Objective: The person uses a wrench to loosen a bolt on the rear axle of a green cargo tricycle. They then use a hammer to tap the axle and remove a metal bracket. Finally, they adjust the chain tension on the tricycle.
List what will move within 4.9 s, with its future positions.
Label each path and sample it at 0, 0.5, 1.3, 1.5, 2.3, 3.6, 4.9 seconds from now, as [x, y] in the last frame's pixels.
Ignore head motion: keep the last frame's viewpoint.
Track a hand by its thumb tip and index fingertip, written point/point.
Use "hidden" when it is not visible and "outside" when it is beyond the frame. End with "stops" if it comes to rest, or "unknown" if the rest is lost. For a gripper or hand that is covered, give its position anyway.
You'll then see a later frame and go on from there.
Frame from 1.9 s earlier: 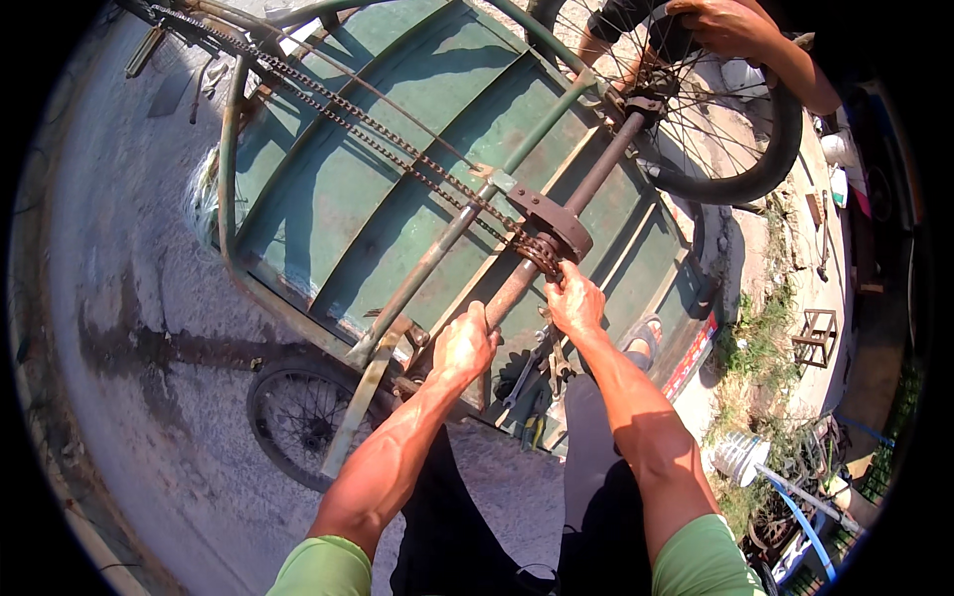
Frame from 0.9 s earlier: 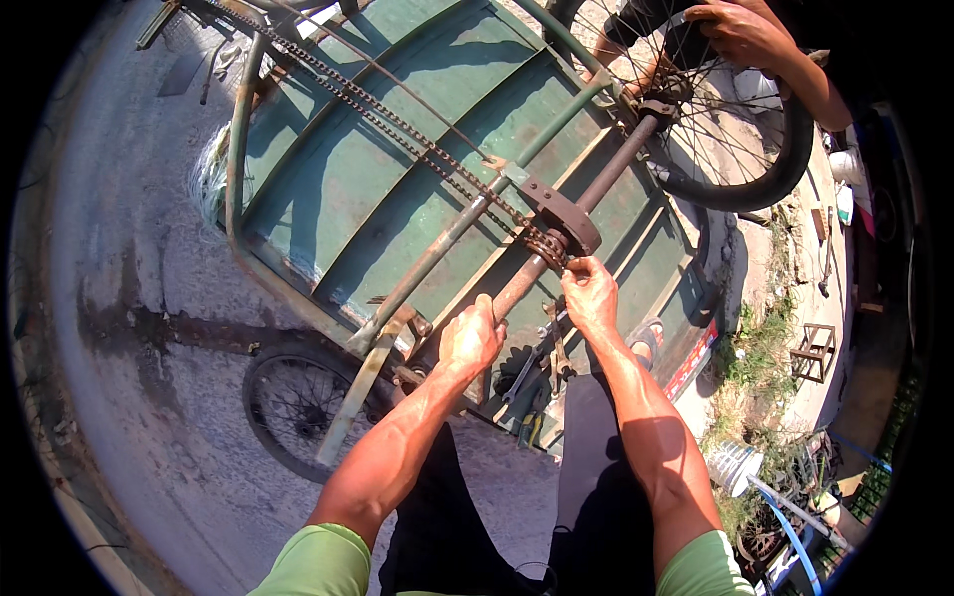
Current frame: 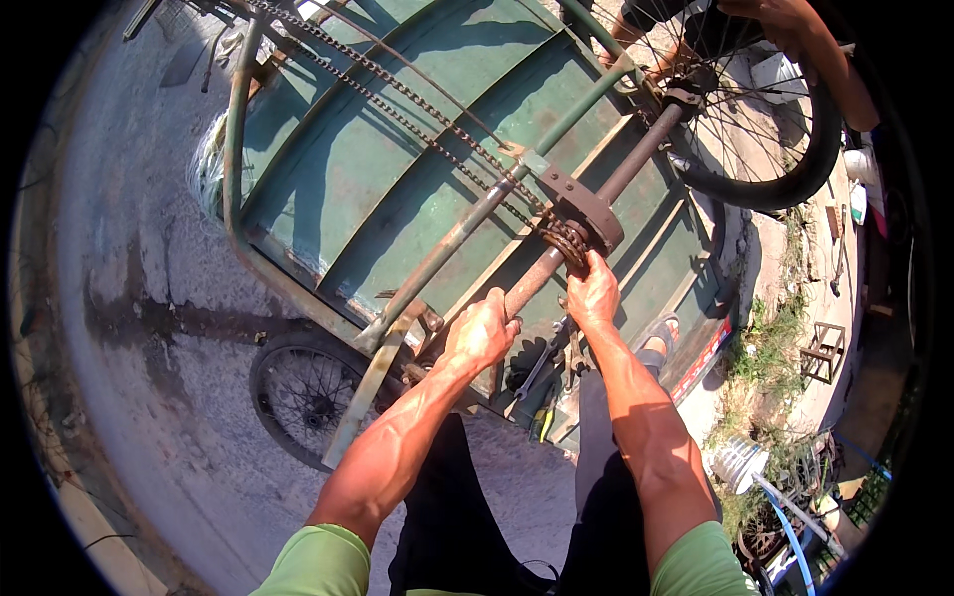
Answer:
right hand: [574, 268]/[583, 255] [595, 262]/[583, 270] [575, 250]/[572, 273] [586, 257]/[572, 268] [583, 316]/[573, 323] [531, 437]/[529, 420] [522, 442]/[522, 426]

